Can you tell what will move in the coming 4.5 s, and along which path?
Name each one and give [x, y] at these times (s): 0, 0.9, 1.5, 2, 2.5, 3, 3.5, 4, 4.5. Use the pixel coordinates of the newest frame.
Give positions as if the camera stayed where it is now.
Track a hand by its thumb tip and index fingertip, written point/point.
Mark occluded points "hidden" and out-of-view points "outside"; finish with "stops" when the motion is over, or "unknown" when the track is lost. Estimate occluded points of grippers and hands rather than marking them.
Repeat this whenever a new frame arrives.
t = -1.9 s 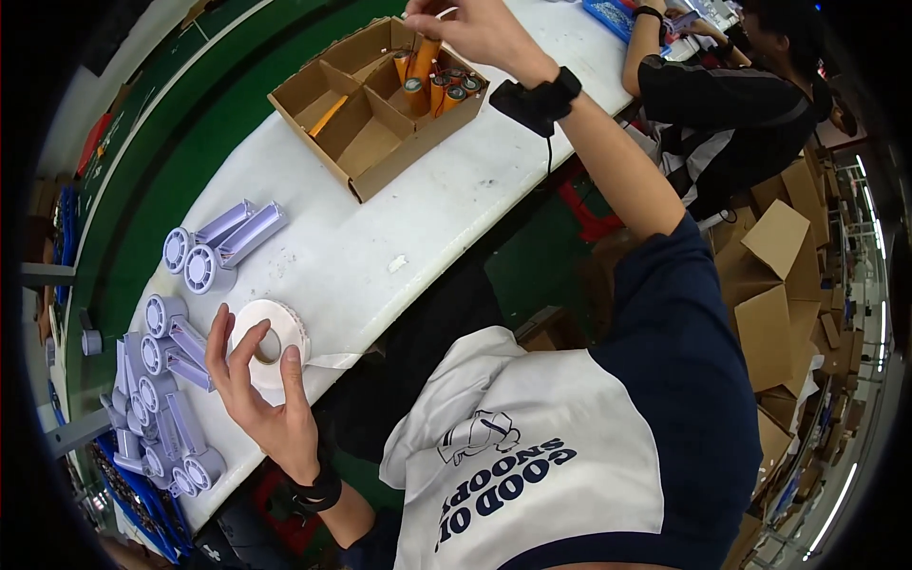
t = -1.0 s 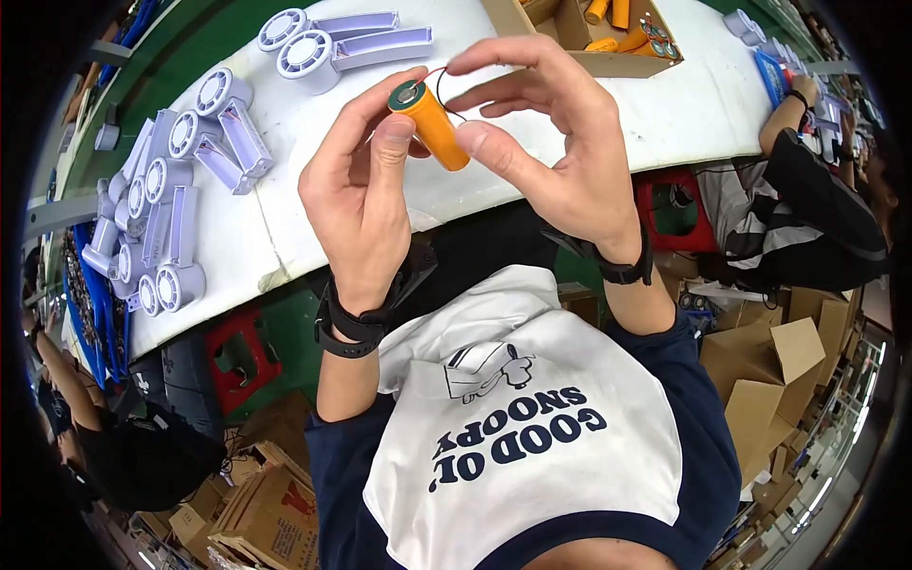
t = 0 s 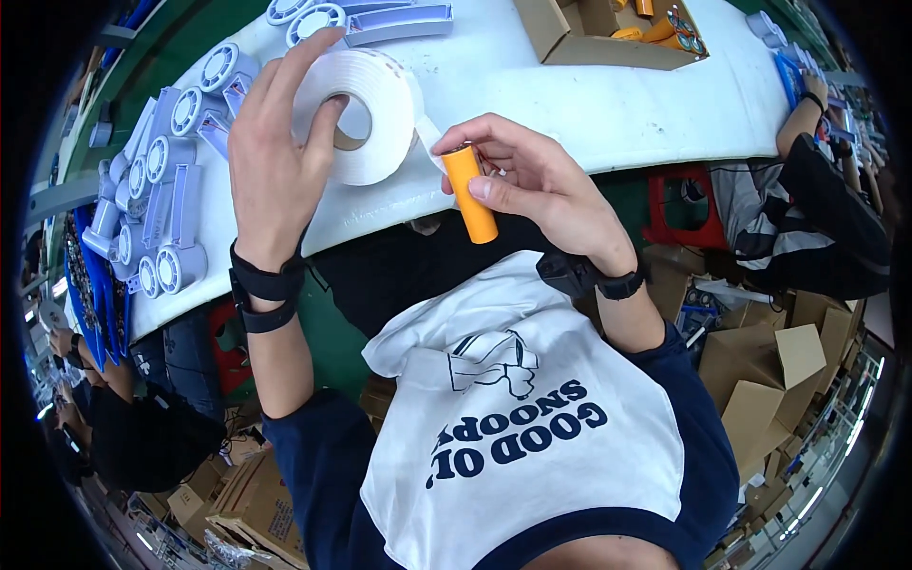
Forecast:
white foam tape roll: [356, 118] [376, 106] [404, 103] [382, 101] [392, 153] stops
orange battery with wires: [469, 192] [506, 116] [512, 93] [553, 87] [675, 76] [625, 74] [476, 37] [443, 52] [438, 79]
lavender handheld fan housing: [363, 24] [363, 24] [363, 24] [363, 24] [363, 24] [421, 66] [408, 67] [401, 68] [393, 78]
left hand: [330, 101]/[341, 40] [328, 91]/[331, 27] [358, 98]/[353, 32] [349, 107]/[327, 36] [355, 95]/[361, 47] [380, 77]/[387, 62] [384, 51]/[374, 48] [381, 50]/[374, 42] [381, 58]/[369, 51]
right hand: [464, 190]/[436, 155] [513, 150]/[512, 33] [481, 110]/[520, 24] [530, 94]/[611, 27] [683, 96]/[725, 53] [628, 92]/[653, 34] [484, 49]/outside [460, 56]/[436, 31] [457, 68]/[443, 44]

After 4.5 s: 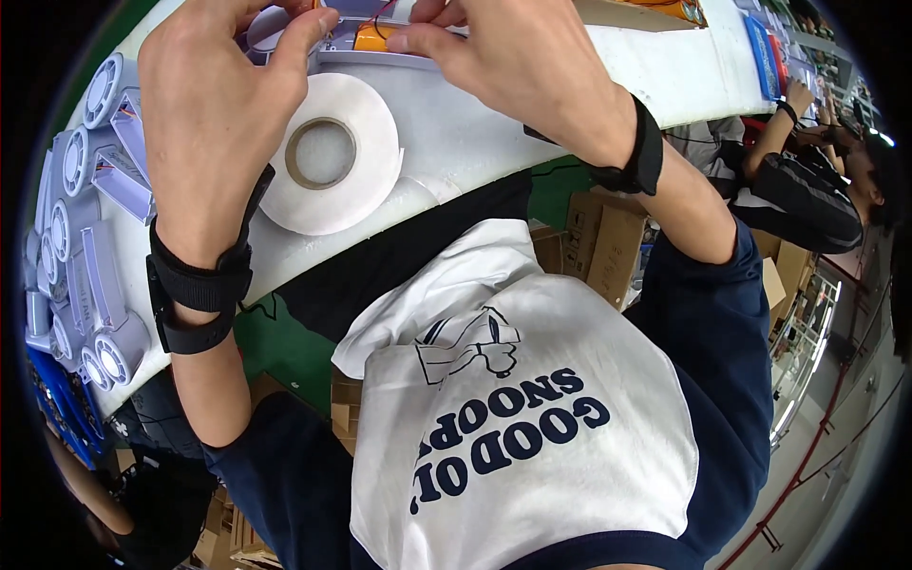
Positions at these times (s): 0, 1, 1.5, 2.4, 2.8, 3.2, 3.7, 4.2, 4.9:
orange battery with wires: hidden hidden outside [493, 43] [448, 83] [449, 115] [438, 95] [469, 113] [506, 153]
right hand: [416, 23]/outside outside outside [520, 106]/[553, 26] [458, 148]/[496, 68] [459, 138]/[472, 50] [506, 114]/[529, 46] [493, 148]/[529, 56] [511, 136]/[518, 96]

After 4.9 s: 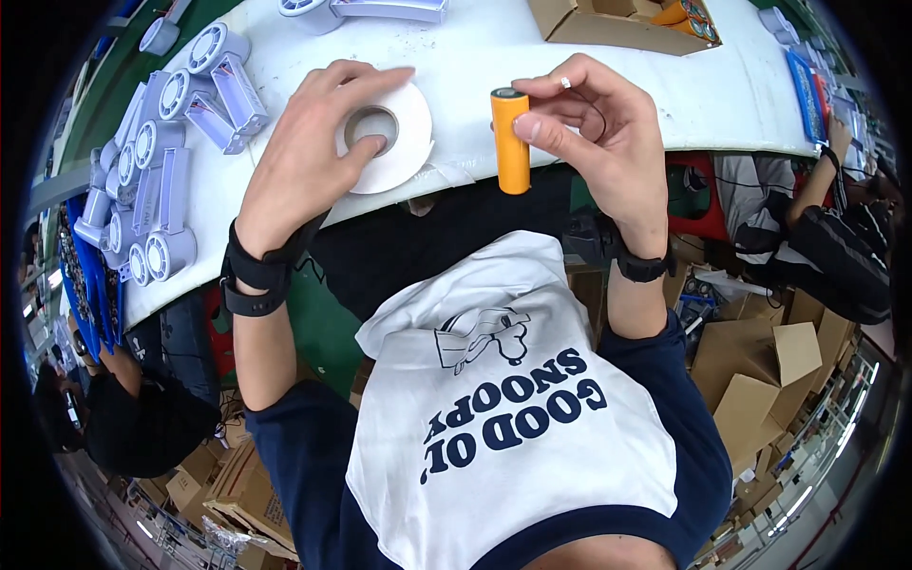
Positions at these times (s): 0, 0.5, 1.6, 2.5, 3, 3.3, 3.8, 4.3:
white foam tape roll: [379, 134] [372, 71] [414, 72] [420, 67] [442, 149] [398, 113] stops
orange battery with wires: [512, 140] [500, 181] [520, 99] [570, 62] outside [623, 19] [611, 74] outside
lavender handheld fan housing: [353, 9] [353, 9] [353, 9] [353, 9] [353, 9] [353, 9] [390, 38] [397, 29]
left hand: [371, 121]/[402, 68] [351, 62]/[339, 7] [375, 54]/outside [380, 65]/outside [384, 128]/[365, 57] [334, 89]/[340, 31] [372, 37]/[377, 29] [380, 7]/outside
right hand: [517, 127]/[522, 95] [497, 158]/[505, 132] [536, 95]/[543, 43] [544, 60]/[595, 10] outside [633, 41]/outside [601, 97]/[651, 30] [468, 12]/outside

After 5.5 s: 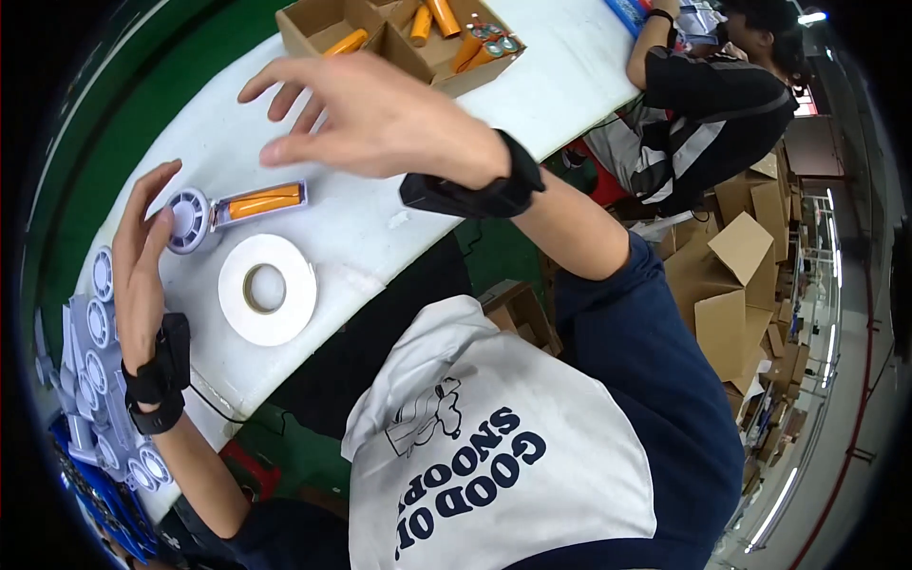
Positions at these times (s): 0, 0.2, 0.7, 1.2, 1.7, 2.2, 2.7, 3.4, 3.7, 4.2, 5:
white foam tape roll: [266, 289] [266, 289] [266, 289] [266, 289] [266, 289] hidden hidden [260, 298] [261, 289] [179, 262] [256, 274]
orange battery with wires: [264, 201] [255, 201] [121, 99] hidden hidden hidden hidden hidden hidden hidden hidden
orange battery with wires: [345, 44] [345, 44] [334, 58] [257, 203] [245, 289] [301, 295] [283, 305] [343, 268] [365, 239] [385, 261] [336, 271]
lavender handheld fan housing: [225, 212] [214, 210] [121, 113] [67, 279] stops
left hand: [188, 202]/[182, 171] [191, 218]/[188, 173] [133, 114]/[104, 137] [240, 214]/[239, 170] [236, 286]/[191, 248] [287, 282]/[290, 238] [317, 297]/[266, 242] [248, 285]/[242, 234] [240, 273]/[239, 230] [165, 264]/[125, 259] [224, 263]/[184, 237]
right hand: [284, 118]/[283, 77] [398, 11]/outside [337, 39]/[322, 28] [285, 223]/[263, 162] [292, 293]/[243, 236] [309, 305]/[270, 280] [317, 247]/[303, 200] [338, 230]/[314, 207] [329, 259]/[329, 248] [340, 289]/[333, 274] [366, 222]/[350, 164]

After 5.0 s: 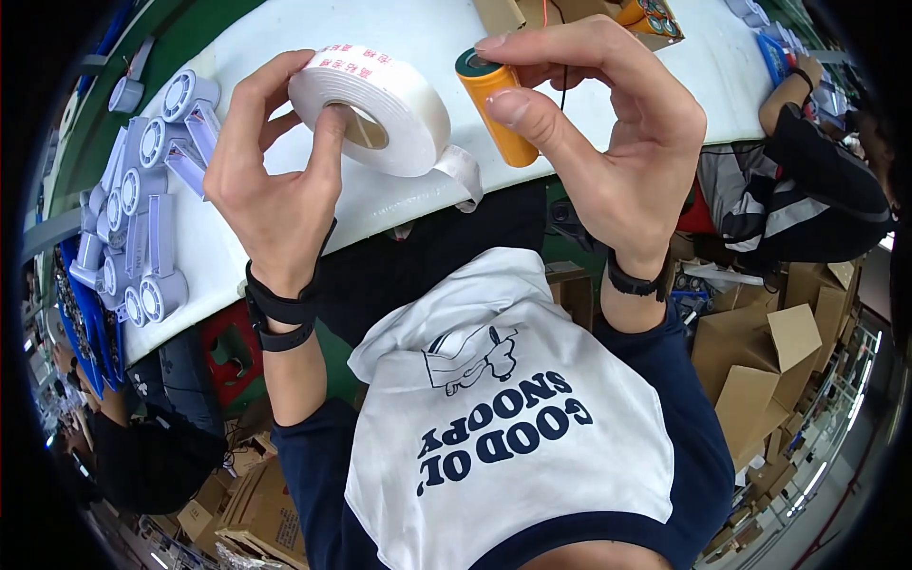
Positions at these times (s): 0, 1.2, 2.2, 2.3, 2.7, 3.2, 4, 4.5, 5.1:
orange battery with wires: [497, 107] [513, 90] [644, 67] [635, 58] [623, 88] [542, 167] [316, 243] [324, 244] [318, 108]
lavender handheld fan housing: [195, 111] [195, 111] [229, 90] [234, 82] [322, 244] [332, 237] [293, 249] [309, 245] [260, 130]
left hand: [335, 99]/[309, 52] [340, 112]/[316, 50] [244, 45]/[253, 23] [251, 53]/[253, 26] [356, 217]/[341, 206] [372, 200]/[363, 179] [314, 197]/[309, 193] [310, 201]/[305, 195] [227, 184]/[210, 111]
right hand: [519, 101]/[535, 35] [502, 106]/[566, 41] [668, 75]/[692, 49] [659, 66]/[682, 39] [646, 95]/[673, 58] [574, 155]/[609, 90] [385, 203]/[352, 180] [379, 200]/[347, 178] outside

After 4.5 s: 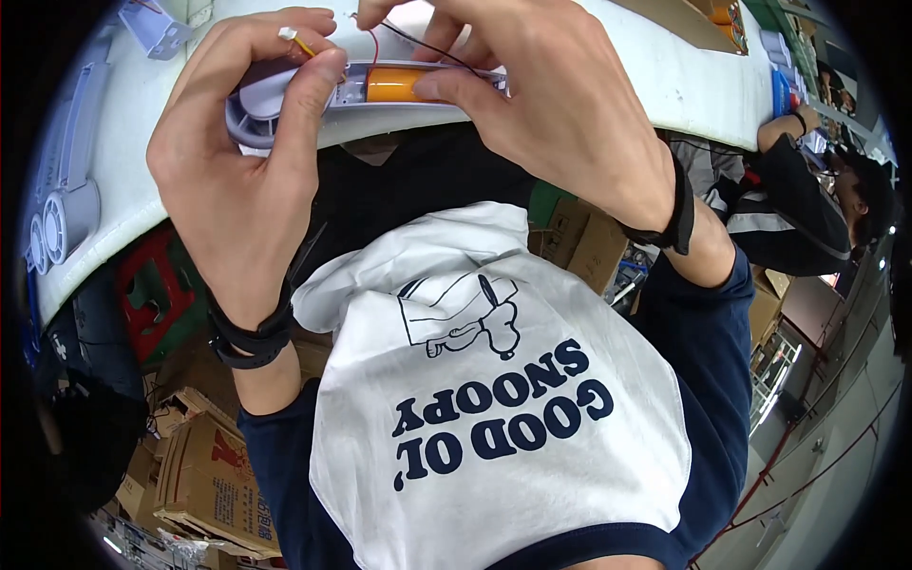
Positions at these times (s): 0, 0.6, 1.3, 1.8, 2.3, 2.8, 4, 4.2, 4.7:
orange battery with wires: [406, 85] outside hidden hidden hidden hidden hidden hidden hidden
orange battery with wires: hidden [753, 6] outside outside outside outside [601, 28] [620, 36] [602, 57]
lavender handheld fan housing: [346, 91] outside hidden hidden hidden hidden hidden hidden hidden
right hand: [430, 73]/[400, 29] [764, 13]/[760, 4] outside [719, 41]/outside [784, 83]/[765, 143] [734, 66]/outside [645, 15]/outside [648, 27]/outside [615, 38]/outside

